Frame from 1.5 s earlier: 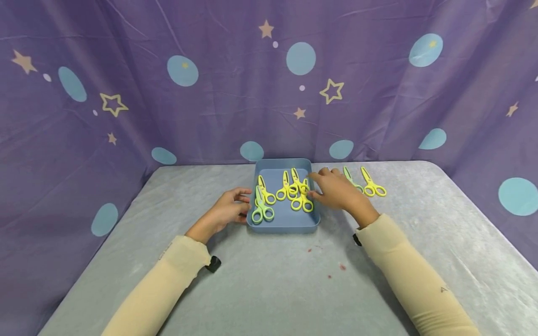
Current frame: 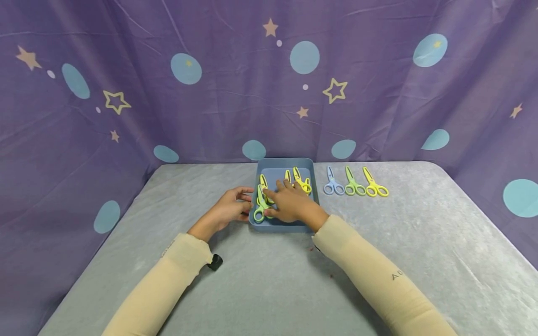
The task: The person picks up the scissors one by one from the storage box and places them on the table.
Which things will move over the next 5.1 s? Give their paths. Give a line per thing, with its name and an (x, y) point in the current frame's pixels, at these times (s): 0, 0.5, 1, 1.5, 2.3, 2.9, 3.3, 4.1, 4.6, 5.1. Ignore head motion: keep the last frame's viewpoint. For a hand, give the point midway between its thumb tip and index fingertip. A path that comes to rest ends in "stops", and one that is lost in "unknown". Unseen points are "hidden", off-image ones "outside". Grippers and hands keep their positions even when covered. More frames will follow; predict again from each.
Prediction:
light green scissors: (262, 206) (261, 205) (266, 199) (267, 198) (266, 196) (266, 196) (267, 193) (269, 188) (269, 187) (271, 182)
right hand: (256, 202) (256, 203) (264, 198) (265, 198) (261, 208) (256, 213) (260, 211) (264, 208) (262, 208) (261, 202)

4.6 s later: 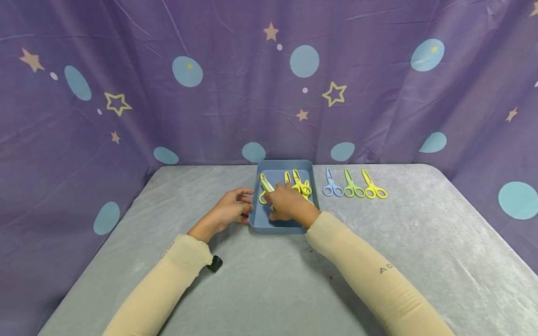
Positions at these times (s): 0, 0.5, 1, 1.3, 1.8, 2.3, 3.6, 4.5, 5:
light green scissors: (269, 189) (271, 184) (272, 182) (275, 181) (287, 170) (309, 163) (377, 158) (390, 177) (392, 183)
right hand: (262, 210) (261, 203) (263, 202) (265, 200) (276, 192) (295, 183) (361, 178) (377, 190) (380, 193)

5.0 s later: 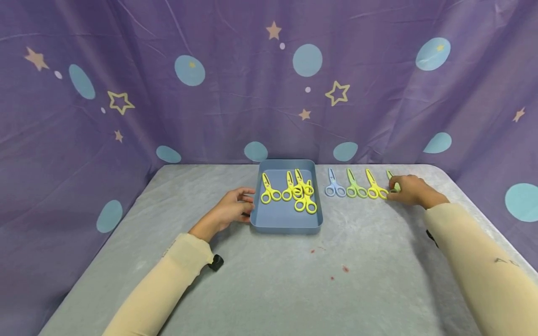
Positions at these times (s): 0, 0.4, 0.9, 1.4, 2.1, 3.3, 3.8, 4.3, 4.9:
yellow scissors: (302, 183) (302, 183) (302, 183) (302, 183) (302, 183) (302, 183) (302, 183) (291, 180) (289, 179)
right hand: (383, 194) (385, 192) (372, 184) (347, 176) (315, 175) (270, 188) (271, 198) stops

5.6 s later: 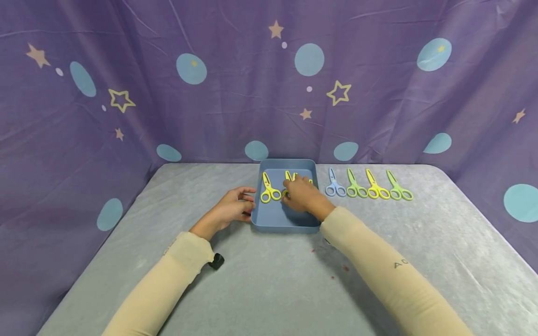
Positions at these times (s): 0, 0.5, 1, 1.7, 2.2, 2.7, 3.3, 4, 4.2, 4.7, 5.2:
yellow scissors: (295, 176) (296, 176) (293, 177) (290, 175) (290, 171) (292, 169) (297, 170) (318, 168) (323, 169) (333, 176) (335, 196)
right hand: (278, 195) (279, 192) (279, 196) (277, 199) (278, 195) (280, 194) (286, 196) (304, 195) (310, 195) (320, 201) (324, 211)

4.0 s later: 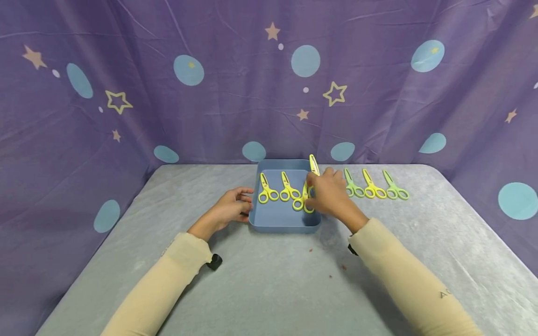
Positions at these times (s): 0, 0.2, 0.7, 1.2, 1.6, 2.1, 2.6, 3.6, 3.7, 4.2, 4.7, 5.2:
yellow scissors: (315, 168) (321, 169) (331, 176) (334, 197) (336, 205) (337, 212) (338, 214) stops
right hand: (302, 195) (307, 195) (317, 201) (322, 211) (323, 219) (323, 226) (323, 227) (319, 199) (317, 197) (301, 187) (284, 185) (272, 188)

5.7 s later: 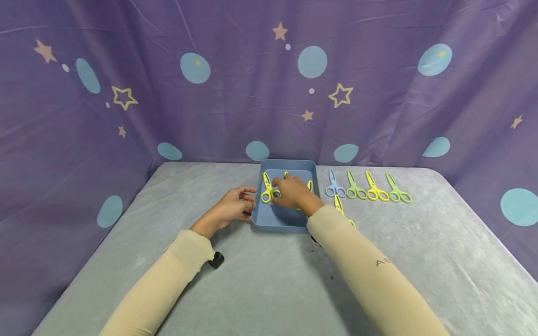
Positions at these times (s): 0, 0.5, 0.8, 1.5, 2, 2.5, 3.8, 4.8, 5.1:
yellow scissors: (269, 189) (269, 189) (266, 189) (265, 187) (266, 186) (271, 182) (282, 179) (296, 181) (301, 182)
right hand: (266, 193) (258, 196) (255, 198) (258, 201) (258, 205) (261, 204) (271, 202) (283, 202) (289, 203)

